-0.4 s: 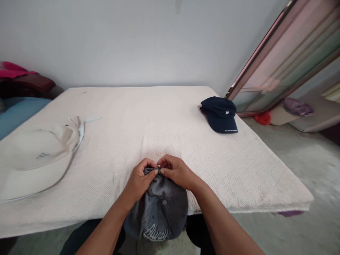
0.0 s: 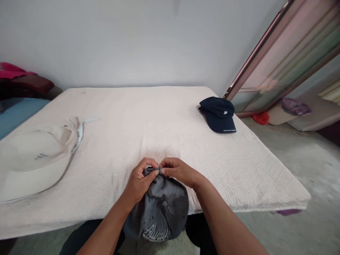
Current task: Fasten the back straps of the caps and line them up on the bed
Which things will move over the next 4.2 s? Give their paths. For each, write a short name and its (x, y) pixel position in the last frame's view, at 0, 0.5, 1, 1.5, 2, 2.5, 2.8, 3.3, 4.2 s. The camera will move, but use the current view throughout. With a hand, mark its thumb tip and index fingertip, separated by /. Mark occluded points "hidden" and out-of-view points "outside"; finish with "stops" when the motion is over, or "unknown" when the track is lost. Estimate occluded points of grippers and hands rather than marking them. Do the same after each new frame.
gray baseball cap with white lettering: (159, 205) (157, 205) (157, 206) (158, 206) (157, 206) (158, 206) (159, 206) (161, 206) (165, 208)
left hand: (158, 169)/(157, 169) (155, 168)/(157, 168) (154, 169)/(156, 168) (156, 167)/(156, 167) (155, 169)/(155, 170) (154, 170)/(153, 171) (155, 169)/(152, 173) (149, 167)/(149, 170) (156, 173)/(161, 176)
right hand: (160, 171)/(160, 171) (159, 170)/(158, 168) (158, 169)/(158, 168) (159, 168)/(159, 167) (159, 169)/(158, 168) (158, 173)/(154, 168) (160, 170)/(156, 166) (160, 168)/(161, 163) (171, 159)/(172, 156)

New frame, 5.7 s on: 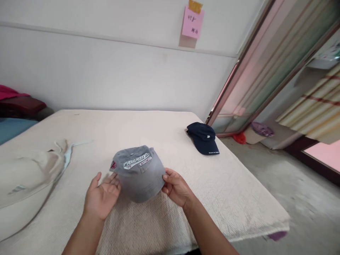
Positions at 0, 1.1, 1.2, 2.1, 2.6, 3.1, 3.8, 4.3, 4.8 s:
gray baseball cap with white lettering: (138, 171) (178, 139) stops
beige baseball cap: (25, 186) (25, 186) (25, 186) (25, 186) (10, 188) (115, 164) (137, 208) (147, 234) (146, 236)
left hand: (103, 174)/(115, 169) (117, 181)/(116, 178) (112, 182)/(110, 181) (4, 240)/outside (10, 216)/outside (107, 190)/(107, 190) (111, 180)/(129, 175) (136, 208)/(141, 205) (137, 195)/(139, 192)
right hand: (163, 175)/(160, 172) (188, 156)/(191, 156) unknown

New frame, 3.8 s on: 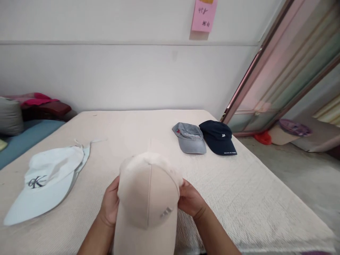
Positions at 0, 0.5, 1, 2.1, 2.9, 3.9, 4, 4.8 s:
beige baseball cap: (148, 202) (158, 227) (158, 230) (158, 234) (160, 233) stops
left hand: (125, 174)/(141, 170) (148, 202)/(152, 199) (148, 190)/(151, 188) (155, 189)/(155, 189) (154, 188)/(152, 184) (153, 186)/(150, 183) (153, 187)/(151, 182) (155, 188)/(153, 186)
right hand: (175, 191)/(170, 184) (182, 174)/(178, 174) (170, 171)/(166, 174) (163, 176)/(166, 183) (161, 184)/(164, 190) (161, 186)/(164, 191) (161, 184)/(165, 191) (161, 187)/(164, 193)

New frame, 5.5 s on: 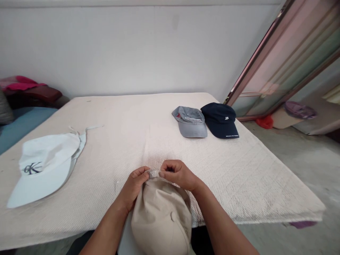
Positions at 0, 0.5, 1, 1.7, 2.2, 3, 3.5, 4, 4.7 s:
left hand: (152, 173)/(152, 174) (153, 173)/(152, 175) (155, 174)/(153, 175) (156, 174)/(156, 176) (157, 180)/(156, 174) (155, 178)/(156, 174) (157, 177)/(155, 174) (157, 180)/(155, 178) (157, 182)/(159, 179)
right hand: (160, 174)/(164, 176) (160, 173)/(163, 175) (161, 173)/(163, 175) (160, 172)/(159, 171) (159, 174)/(156, 171) (160, 168)/(158, 169) (161, 172)/(165, 176) (159, 174)/(162, 178) (163, 177)/(162, 173)

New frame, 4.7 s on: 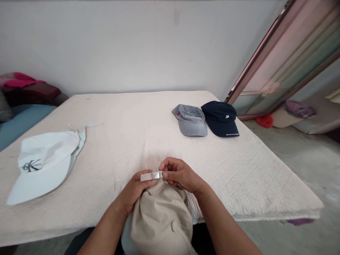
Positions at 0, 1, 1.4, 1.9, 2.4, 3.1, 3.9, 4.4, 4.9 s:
beige baseball cap: (160, 217) (161, 218) (161, 219) (163, 220) (163, 219) (163, 220) (165, 222) stops
left hand: (157, 180)/(159, 177) (158, 179)/(156, 178) (156, 179)/(158, 175) (157, 178)/(162, 175) (156, 177)/(159, 178) (156, 177)/(160, 176) (150, 169)/(159, 177) (155, 179)/(158, 184) (153, 180)/(156, 183)
right hand: (163, 175)/(162, 171) (161, 174)/(161, 171) (162, 175)/(162, 172) (161, 177)/(161, 174) (161, 177)/(162, 174) (159, 177)/(160, 174) (160, 180)/(158, 178) (160, 185)/(158, 182) (162, 183)/(162, 183)

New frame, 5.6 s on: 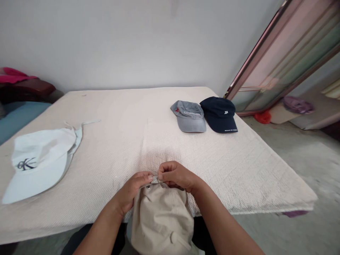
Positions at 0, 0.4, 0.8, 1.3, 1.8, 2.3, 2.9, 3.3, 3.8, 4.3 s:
left hand: (154, 177)/(157, 179) (153, 175)/(155, 178) (157, 182)/(158, 181) (152, 180)/(157, 177) (157, 179)/(162, 181) (152, 184)/(157, 178) (152, 180)/(150, 175) (153, 181)/(154, 173) (155, 180)/(155, 179) (154, 182)/(152, 185)
right hand: (159, 178)/(162, 179) (158, 175)/(162, 176) (159, 175)/(162, 175) (157, 176)/(157, 172) (158, 180)/(155, 176) (157, 182)/(155, 176) (159, 175)/(161, 177) (158, 175)/(163, 179) (159, 179)/(163, 180) (161, 187)/(164, 187)

